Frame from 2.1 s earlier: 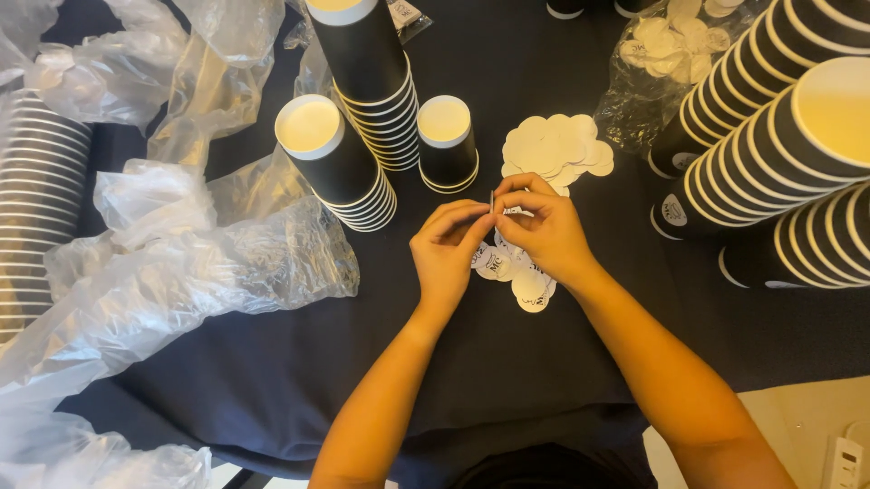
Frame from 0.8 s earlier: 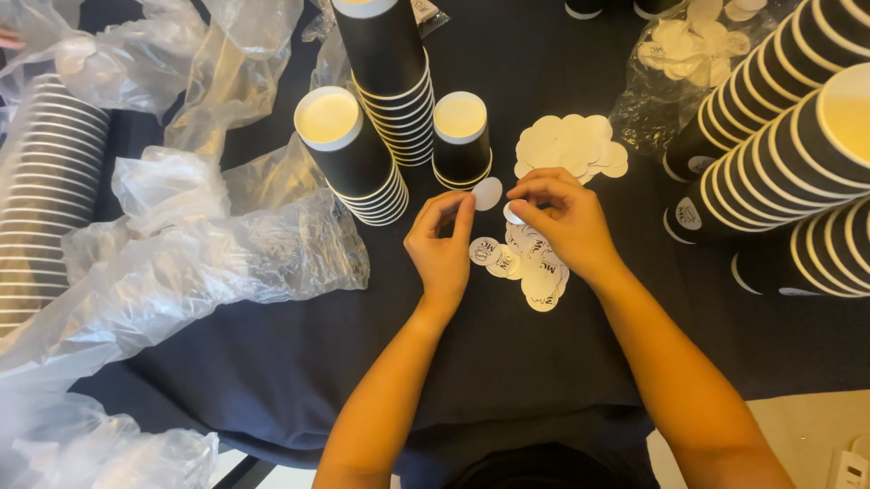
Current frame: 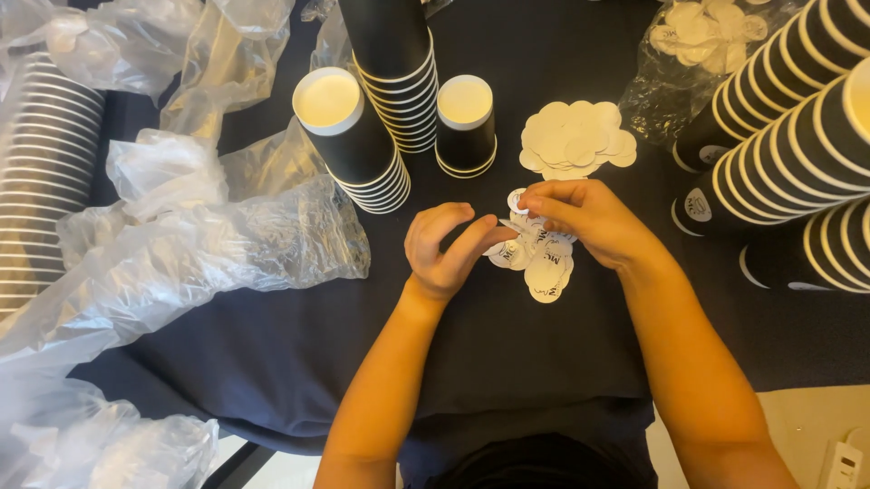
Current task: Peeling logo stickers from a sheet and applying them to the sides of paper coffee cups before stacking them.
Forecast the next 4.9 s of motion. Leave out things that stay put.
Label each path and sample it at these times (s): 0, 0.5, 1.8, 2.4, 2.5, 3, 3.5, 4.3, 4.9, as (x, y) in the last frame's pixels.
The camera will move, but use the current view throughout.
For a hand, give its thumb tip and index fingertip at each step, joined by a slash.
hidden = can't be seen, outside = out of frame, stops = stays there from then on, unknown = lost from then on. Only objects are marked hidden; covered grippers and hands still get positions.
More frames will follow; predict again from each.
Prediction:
black paper cup: (465, 124) (465, 124) (465, 124) (465, 124) (465, 124) (471, 130) (498, 147) (581, 154) (486, 180)
round white logo sticker: hidden hidden (515, 230) (521, 180) (521, 175) (577, 116) (647, 86) (707, 82) (584, 117)
left hand: (506, 223)/(489, 216) (518, 232)/(461, 164) (522, 239)/(443, 143) (490, 184)/(431, 145) (493, 186)/(433, 146) (502, 170)/(438, 132) (523, 176)/(476, 131) (491, 198)/(435, 144) (491, 206)/(458, 161)
right hand: (527, 207)/(524, 214) (520, 230)/(507, 214) (514, 239)/(520, 227) (537, 187)/(541, 179) (533, 191)/(539, 175) (558, 172)/(588, 136) (527, 202)/(627, 115) (626, 157)/(687, 105) (499, 236)/(595, 140)

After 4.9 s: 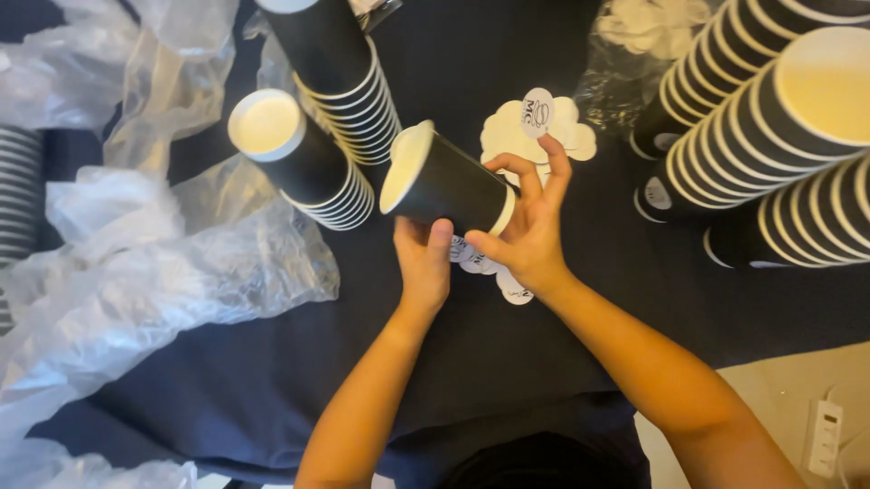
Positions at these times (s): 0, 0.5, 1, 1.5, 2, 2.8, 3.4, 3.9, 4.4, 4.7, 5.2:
black paper cup: (446, 183) (424, 188) (452, 210) (438, 192) (458, 196) (461, 199) (473, 210) (473, 211) (481, 188) outside outside
round white logo sticker: (537, 111) (498, 116) (500, 163) (492, 178) (476, 211) (474, 209) (485, 223) (484, 229) (487, 225) hidden hidden
left hand: (453, 210)/(417, 166) (457, 225)/(417, 166) (480, 247)/(452, 178) (457, 214)/(448, 168) (434, 200)/(454, 174) (444, 206)/(455, 173) (449, 222)/(472, 180) (448, 220)/(471, 180) (466, 226)/(456, 174) (425, 197)/(376, 179) (452, 194)/(384, 148)
right hand: (466, 239)/(551, 133) (490, 189)/(511, 135) (491, 179)/(514, 149) (506, 172)/(513, 172) (493, 207)/(495, 214) (487, 204)/(493, 203) (524, 188)/(527, 163) (464, 242)/(498, 145) (488, 237)/(520, 169) (785, 153)/outside (795, 101)/outside

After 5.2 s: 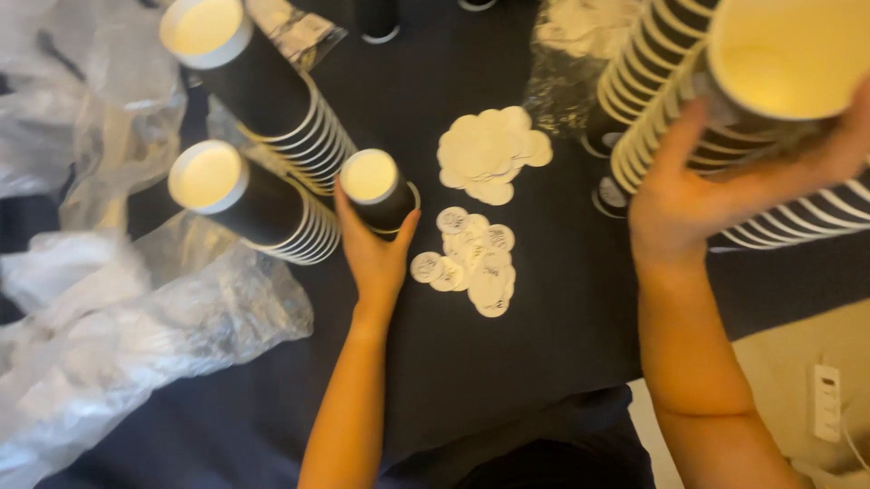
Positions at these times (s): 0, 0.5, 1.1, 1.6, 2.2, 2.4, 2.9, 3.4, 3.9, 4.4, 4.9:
black paper cup: (379, 192) (383, 200) (448, 203) (414, 217) (383, 190) (399, 176) (368, 199) (380, 182) (367, 186) stops
left hand: (413, 212)/(339, 175) (410, 214)/(361, 189) (445, 256)/(435, 204) (445, 258)/(406, 193) (415, 217)/(345, 169) (408, 214)/(362, 173) (421, 208)/(339, 186) (394, 209)/(339, 167) (418, 222)/(313, 182) (412, 218)/(325, 186) (407, 225)/(405, 216)
right hand: (715, 88)/(865, 109) (509, 197)/(490, 168) (466, 221)/(453, 144) (456, 204)/(445, 162) (483, 186)/(487, 150) (444, 220)/(436, 164) (429, 242)/(404, 209) (468, 196)/(457, 169) (470, 308)/(428, 201) (485, 193)/(471, 157) (478, 172)/(475, 159)

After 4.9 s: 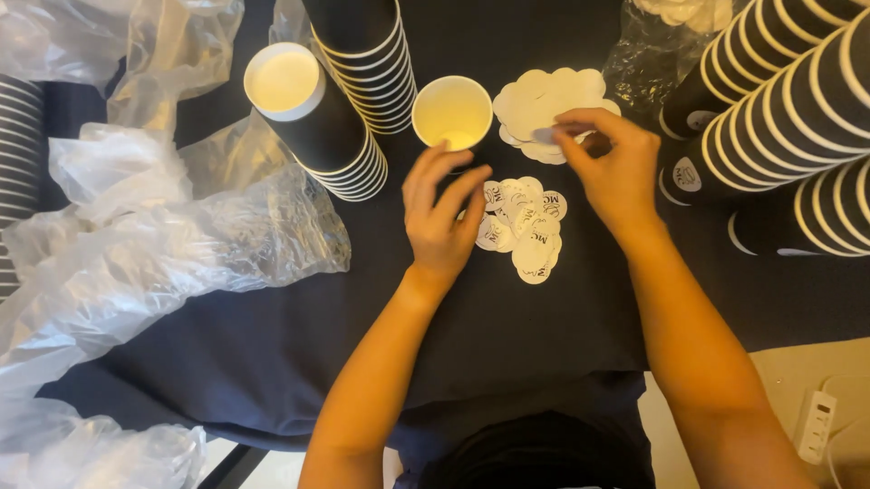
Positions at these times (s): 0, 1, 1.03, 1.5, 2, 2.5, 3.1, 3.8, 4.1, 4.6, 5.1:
round white logo sticker: hidden hidden hidden hidden (494, 201) (491, 167) stops
blank round sticker backing: (546, 136) (491, 178) (499, 173) (575, 109) hidden hidden hidden hidden hidden hidden hidden
left hand: (479, 175)/(483, 164) (480, 181)/(485, 189) (479, 179)/(484, 187) (502, 212)/(485, 176) (489, 215)/(491, 203) (502, 186)/(493, 167) (505, 189)/(503, 179) stops
right hand: (556, 133)/(557, 118) (513, 176)/(514, 154) (514, 174)/(517, 153) (567, 128)/(562, 108) (497, 204)/(499, 183) (501, 179)/(505, 156) (510, 177)/(508, 168) (511, 182)/(510, 173) (510, 183)/(509, 174) stops

